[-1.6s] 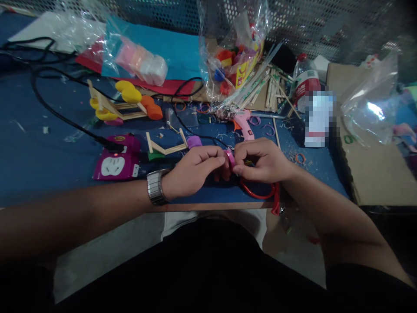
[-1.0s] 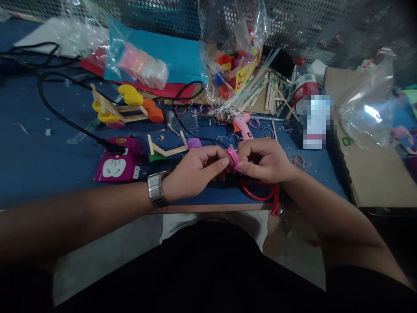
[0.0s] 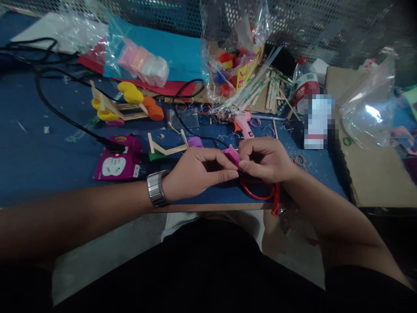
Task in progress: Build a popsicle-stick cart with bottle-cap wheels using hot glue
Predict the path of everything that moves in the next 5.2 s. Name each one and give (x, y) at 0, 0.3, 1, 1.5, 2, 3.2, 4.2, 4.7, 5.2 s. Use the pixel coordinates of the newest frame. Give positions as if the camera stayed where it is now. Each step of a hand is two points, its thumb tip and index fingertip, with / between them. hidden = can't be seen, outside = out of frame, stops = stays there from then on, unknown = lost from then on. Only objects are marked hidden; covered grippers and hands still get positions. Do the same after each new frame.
small clear zip bag of pink clay: (233, 156) (233, 157) (232, 159) (234, 157) (230, 159) (225, 153) (229, 162) (229, 161) (226, 156)
left hand: (241, 175)/(232, 174) (242, 165)/(233, 171) (237, 149)/(215, 180) (236, 162)/(232, 167) (247, 165)/(222, 180) (231, 160)/(224, 175) (232, 164)/(228, 180) (233, 166)/(227, 181) (232, 169)/(225, 182)
right hand: (234, 168)/(246, 168) (235, 167)/(247, 169) (234, 167)/(249, 168) (234, 167)/(246, 169) (229, 175)/(245, 178) (233, 173)/(242, 176) (230, 182)/(238, 175) (230, 175)/(236, 175) (236, 171)/(238, 177)

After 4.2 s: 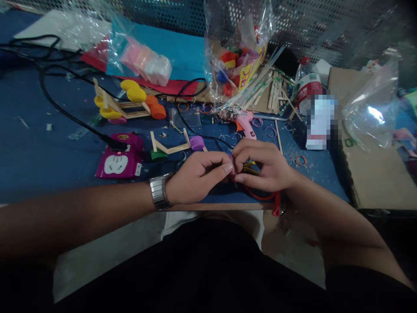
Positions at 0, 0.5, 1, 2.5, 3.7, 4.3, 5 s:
small clear zip bag of pink clay: (231, 162) (230, 160) (227, 156) (227, 156) (230, 157) (231, 155) (232, 173)
left hand: (234, 164)/(230, 180) (235, 166)/(228, 180) (234, 169)/(227, 181) (229, 167)/(223, 175) (243, 171)/(225, 177) (234, 163)/(223, 177) (234, 166)/(222, 181)
right hand: (232, 181)/(239, 175) (232, 175)/(238, 174) (238, 170)/(240, 177) (238, 169)/(241, 173) (233, 171)/(238, 176) (231, 171)/(239, 177) (225, 186)/(241, 182)

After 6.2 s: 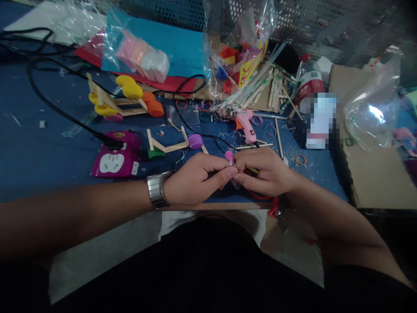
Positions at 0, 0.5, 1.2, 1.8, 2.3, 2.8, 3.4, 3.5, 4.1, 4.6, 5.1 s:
small clear zip bag of pink clay: (231, 161) (231, 166) (235, 176) (237, 176) (236, 168) (225, 164) (223, 164) (223, 163) (223, 167) (229, 144) (226, 165)
left hand: (242, 172)/(220, 189) (241, 171)/(222, 190) (239, 172)/(221, 193) (240, 171)/(218, 194) (241, 182)/(220, 180) (247, 192)/(245, 151) (243, 183)/(239, 153) (238, 178)/(237, 148) (240, 177)/(243, 161) (239, 163)/(232, 136) (231, 145)/(238, 144)
right hand: (230, 179)/(245, 182) (232, 180)/(248, 182) (232, 180)/(251, 181) (237, 175)/(257, 179) (240, 170)/(252, 177) (234, 173)/(240, 177) (242, 172)/(250, 168) (242, 177)/(244, 168) (234, 178)/(238, 178) (252, 160)/(254, 150) (241, 161)/(244, 167)

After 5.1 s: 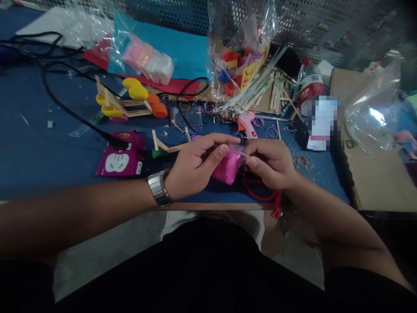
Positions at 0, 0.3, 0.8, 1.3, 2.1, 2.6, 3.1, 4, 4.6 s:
small clear zip bag of pink clay: (228, 165) (223, 175) (234, 163) (234, 157) (234, 162) (235, 159) (236, 156) (238, 157) (239, 154)
left hand: (233, 146)/(240, 145) (235, 150)/(239, 148) (234, 145)/(225, 150) (232, 142)/(221, 147) (234, 149)/(224, 153) (230, 146)/(225, 154) (232, 149)/(226, 153) (232, 151)/(228, 157) (232, 156)/(227, 163)
right hand: (243, 161)/(246, 167) (236, 165)/(243, 171) (247, 160)/(249, 161) (248, 155)/(249, 160) (247, 156)/(247, 165) (253, 152)/(251, 160) (247, 162)/(250, 164) (247, 160)/(251, 168) (252, 163)/(253, 167)

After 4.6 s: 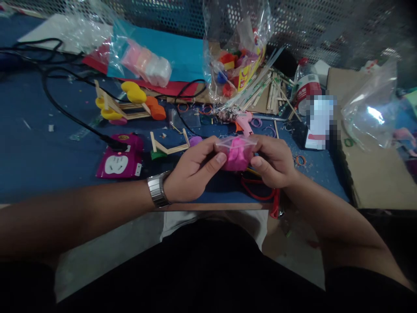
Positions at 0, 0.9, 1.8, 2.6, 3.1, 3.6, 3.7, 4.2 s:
small clear zip bag of pink clay: (236, 154) (237, 154) (237, 154) (239, 157) (238, 163) (235, 175) (236, 175) (238, 169)
left hand: (229, 156)/(225, 163) (229, 156)/(222, 164) (229, 159)/(220, 169) (231, 163)/(220, 173) (232, 164)/(221, 175) (240, 176)/(226, 185) (238, 175)/(225, 185) (233, 168)/(223, 180)
right hand: (248, 163)/(251, 166) (249, 161)/(255, 172) (245, 163)/(249, 171) (248, 169)/(251, 173) (254, 170)/(253, 174) (247, 183)/(250, 183) (248, 184)/(247, 184) (255, 177)/(250, 178)

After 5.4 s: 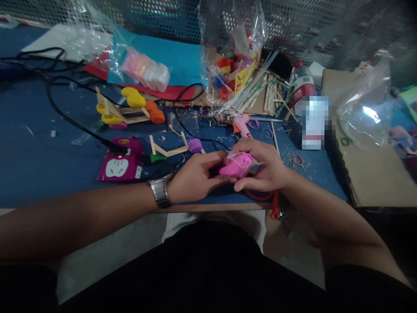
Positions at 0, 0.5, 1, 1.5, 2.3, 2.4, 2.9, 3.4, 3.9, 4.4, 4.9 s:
small clear zip bag of pink clay: (238, 165) (236, 146) (235, 151) (234, 155) (234, 147) (233, 154) (234, 145) (236, 145) (236, 154) (233, 155) (228, 158)
left hand: (245, 183)/(230, 175) (240, 165)/(234, 161) (230, 156)/(222, 160) (236, 166)/(224, 164) (229, 158)/(222, 163) (235, 166)/(228, 168) (228, 157)/(222, 163) (228, 156)/(222, 162) (231, 165)/(234, 168) (229, 162)/(220, 165) (236, 167)/(234, 152)
right hand: (233, 198)/(229, 159) (235, 165)/(236, 156) (240, 162)/(248, 167) (235, 168)/(244, 175) (239, 158)/(247, 170) (237, 162)/(245, 174) (239, 157)/(245, 168) (239, 158)/(245, 168) (240, 163)/(244, 171) (232, 168)/(236, 134) (239, 166)/(233, 156)

